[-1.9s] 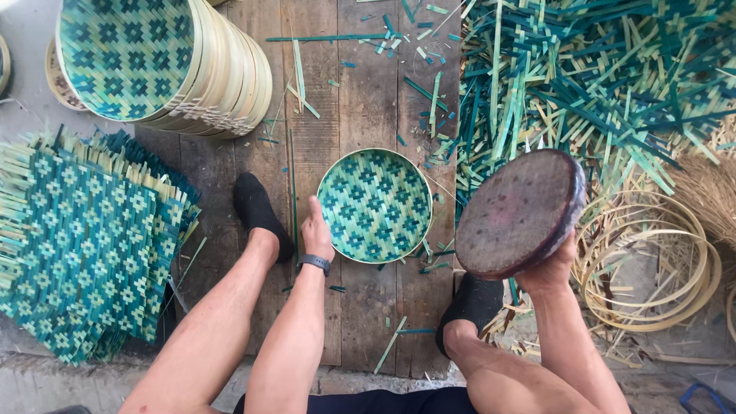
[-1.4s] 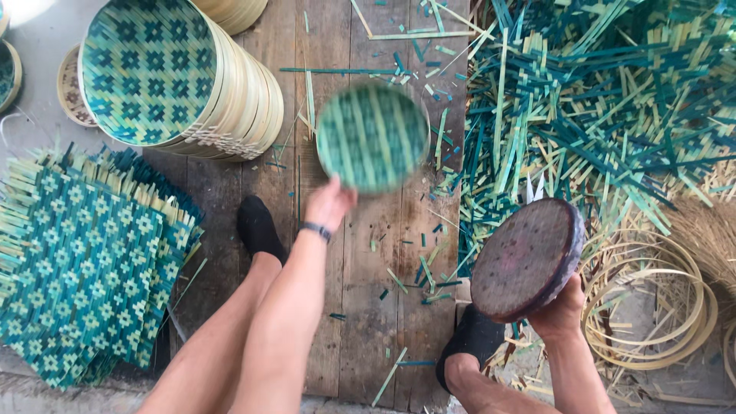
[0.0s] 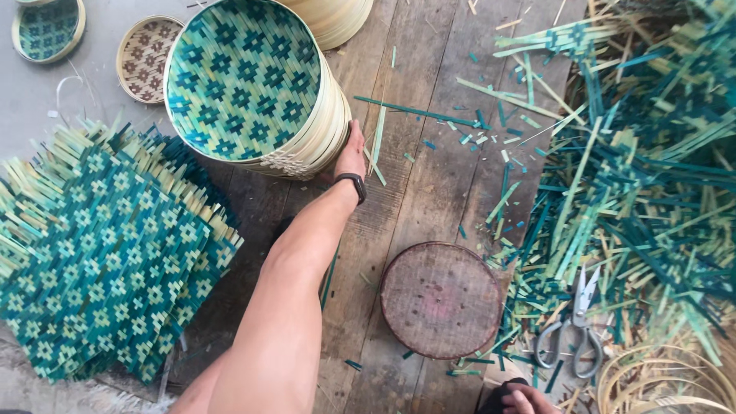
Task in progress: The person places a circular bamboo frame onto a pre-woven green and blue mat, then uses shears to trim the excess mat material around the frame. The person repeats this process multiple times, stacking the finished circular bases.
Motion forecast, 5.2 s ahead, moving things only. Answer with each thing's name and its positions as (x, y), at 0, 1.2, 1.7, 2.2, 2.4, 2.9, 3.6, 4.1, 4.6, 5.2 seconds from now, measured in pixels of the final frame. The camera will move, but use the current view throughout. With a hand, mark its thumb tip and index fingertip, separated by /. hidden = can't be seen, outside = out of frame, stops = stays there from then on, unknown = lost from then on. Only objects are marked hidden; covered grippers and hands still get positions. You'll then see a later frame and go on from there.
green and blue woven mat: (103, 253) (103, 253) (79, 253) outside (370, 299) (451, 282) (450, 265) (464, 272) stops
thin bamboo ring: outside outside outside outside outside outside outside outside (698, 301) outside
tall stack of woven trays: (259, 90) (223, 79) stops
left hand: (322, 167)/(349, 145) (219, 281)/(188, 240) (177, 289)/(143, 262) outside outside (385, 276)/(367, 265) (376, 265)/(369, 259) (372, 243)/(351, 228) (661, 394)/(662, 353) (551, 405)/outside
right hand: (510, 379)/(503, 372) (501, 362)/(498, 356) (503, 363)/(498, 353) (503, 361)/(497, 354) (549, 346)/(507, 336) (502, 313)/(504, 300) (503, 301)/(509, 288) (644, 392)/(679, 410) outside outside

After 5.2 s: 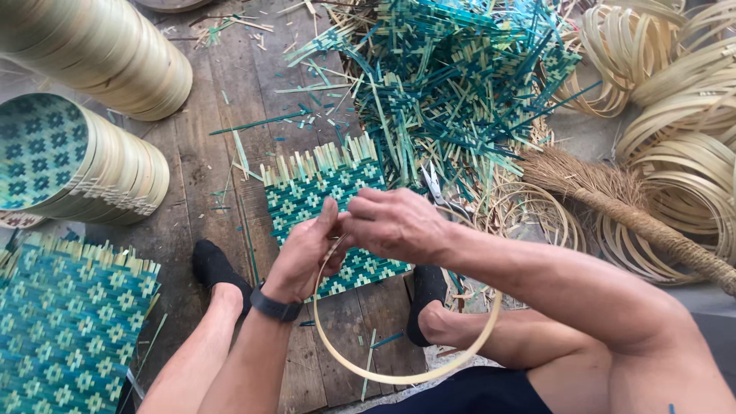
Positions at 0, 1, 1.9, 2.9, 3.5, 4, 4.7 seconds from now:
thin bamboo ring: (407, 293) (358, 229) (342, 226) (346, 233) (349, 233) (354, 248) (350, 254)
left hand: (329, 200)/(346, 229) (266, 200)/(281, 214) (276, 227)/(277, 226) (294, 244)/(287, 239) (294, 244)/(290, 239) (316, 201)/(311, 195) (316, 199)/(314, 196)
right hand: (349, 243)/(345, 225) (398, 172)/(404, 196) (378, 203)/(381, 196) (383, 215)/(387, 209) (383, 218)/(388, 213) (327, 295)/(315, 246) (328, 289)/(318, 256)

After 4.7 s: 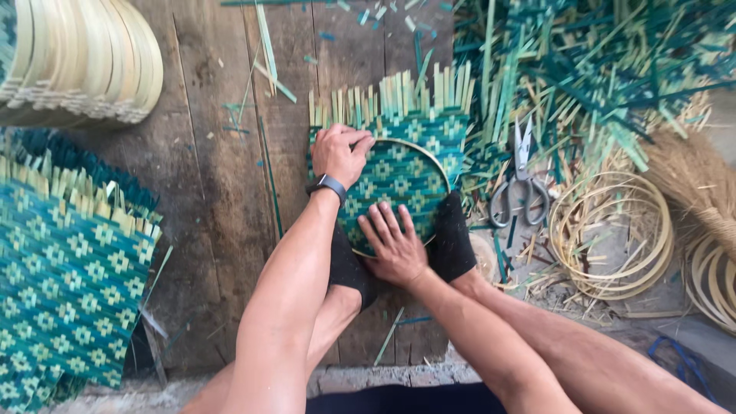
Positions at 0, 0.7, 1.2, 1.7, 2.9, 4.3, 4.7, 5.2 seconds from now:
round wooden mold: hidden hidden hidden hidden hidden (402, 198) (410, 198) (413, 208)
green and blue woven mat: (389, 178) (390, 186) (388, 194) (387, 202) (392, 204) (406, 208) stops
thin bamboo ring: (389, 198) (391, 200) (391, 200) (389, 210) (393, 208) (401, 199) (412, 201) (413, 208)
left hand: (373, 140)/(370, 133) (377, 137)/(377, 139) (376, 139)/(373, 141) (361, 156)/(347, 134) (326, 183)/(331, 201) (316, 196)/(326, 200) (326, 198)/(323, 194) (368, 200)/(352, 170)
right hand: (364, 256)/(361, 218) (409, 141)/(408, 136) (425, 142)/(433, 154) (360, 138)/(366, 140) (341, 154)/(354, 153) (498, 176)/(475, 181) (383, 218)/(432, 162) (406, 226)/(413, 167)

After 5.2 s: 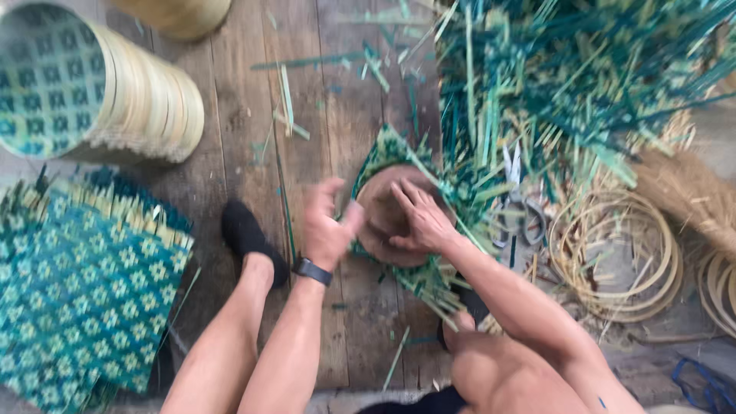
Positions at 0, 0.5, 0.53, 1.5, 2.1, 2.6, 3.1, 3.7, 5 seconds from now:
round wooden mold: (403, 215) (389, 199) (389, 199) (404, 204) (403, 208) (403, 208) (402, 211) (401, 222) (395, 222)
green and blue woven mat: (403, 219) (392, 195) (390, 195) (402, 200) (401, 203) (401, 203) (399, 208) (396, 218) (392, 214)
thin bamboo ring: (403, 215) (389, 200) (389, 200) (404, 205) (403, 209) (403, 209) (402, 212) (401, 223) (395, 223)
metal shears: (514, 199) (507, 189) (505, 191) (465, 189) (471, 186) (468, 191) (461, 179) hidden (450, 185)
left hand: (356, 205)/(340, 181) (414, 212)/(382, 164) (414, 209)/(375, 167) (430, 209)/(370, 182) (428, 220)/(375, 181) (426, 222)/(375, 180) (421, 228)/(380, 179) (411, 247)/(398, 185) (419, 214)/(377, 191)
right hand: (398, 232)/(399, 178) (499, 224)/(522, 206) (502, 226)/(522, 211) (473, 208)/(499, 193) (487, 200)/(504, 183) (478, 206)/(500, 191) (479, 188)/(490, 179) (484, 190)/(485, 173) (488, 203)/(502, 199)

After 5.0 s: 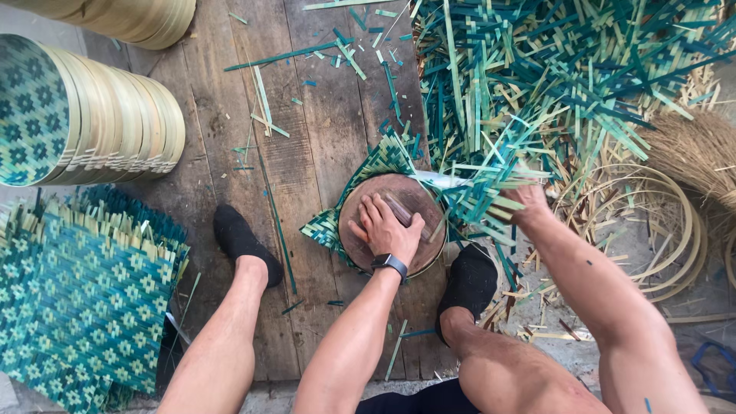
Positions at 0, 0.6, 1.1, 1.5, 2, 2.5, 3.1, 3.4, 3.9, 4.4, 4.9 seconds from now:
metal shears: (451, 182) (426, 183) (430, 182) (429, 182) (431, 182) (437, 182) (448, 188) (429, 182) (581, 107) (505, 182) (497, 174)
left hand: (416, 215)/(372, 193) (416, 234)/(389, 194) (412, 252)/(408, 203) (408, 250)/(375, 199) (405, 258)/(389, 199) (392, 265)/(404, 207) (385, 254)/(417, 227) (386, 252)/(418, 228) (398, 259)/(389, 204) (404, 257)/(375, 201) (386, 177)/(384, 174)
right hand: (492, 199)/(507, 194) (455, 194)/(469, 173) (467, 185)/(472, 177) (470, 196)/(470, 183) (463, 191)/(467, 177) (466, 191)/(474, 178) (485, 201)/(483, 183) (463, 177)/(460, 170) (564, 126)/(580, 141) (516, 202)/(534, 193) (466, 209)/(479, 191)

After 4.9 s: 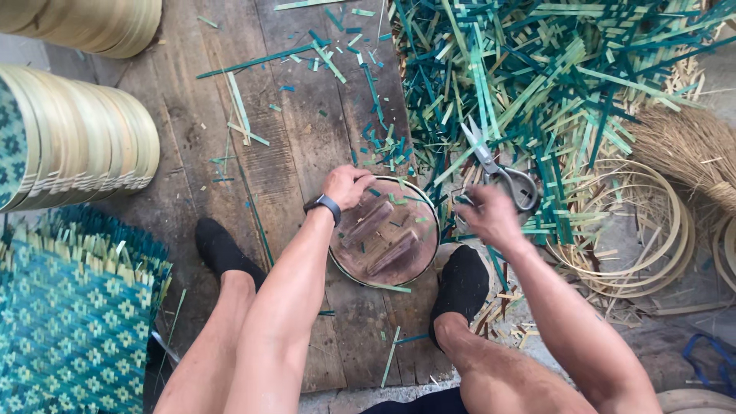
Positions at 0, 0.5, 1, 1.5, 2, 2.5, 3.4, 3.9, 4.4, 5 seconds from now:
round wooden mold: (384, 231) (393, 237) (391, 236) (390, 215) (390, 219) (383, 225) (464, 224) (390, 224) (379, 209) (372, 212)
green and blue woven mat: hidden hidden hidden hidden hidden (340, 230) (280, 60) outside hidden hidden
thin bamboo ring: (384, 231) (394, 237) (387, 241) (386, 221) (386, 226) (344, 229) (280, 60) outside hidden hidden
left hand: (373, 179)/(371, 175) (385, 182)/(383, 181) (341, 213)/(335, 210) (385, 270)/(380, 268) (367, 253)/(366, 249) (310, 235)/(324, 234) (300, 179)/(308, 172) (343, 222)/(334, 213) (140, 291)/(87, 259) (260, 243)/(247, 217)
right hand: (457, 209)/(469, 189) (433, 209)/(441, 208) (438, 235)/(440, 230) (442, 229)/(447, 228) (414, 261)/(402, 197) (390, 266)/(393, 192) (468, 252)/(503, 180) (440, 207)/(422, 206) (427, 206)/(426, 205) (455, 187)/(435, 192)

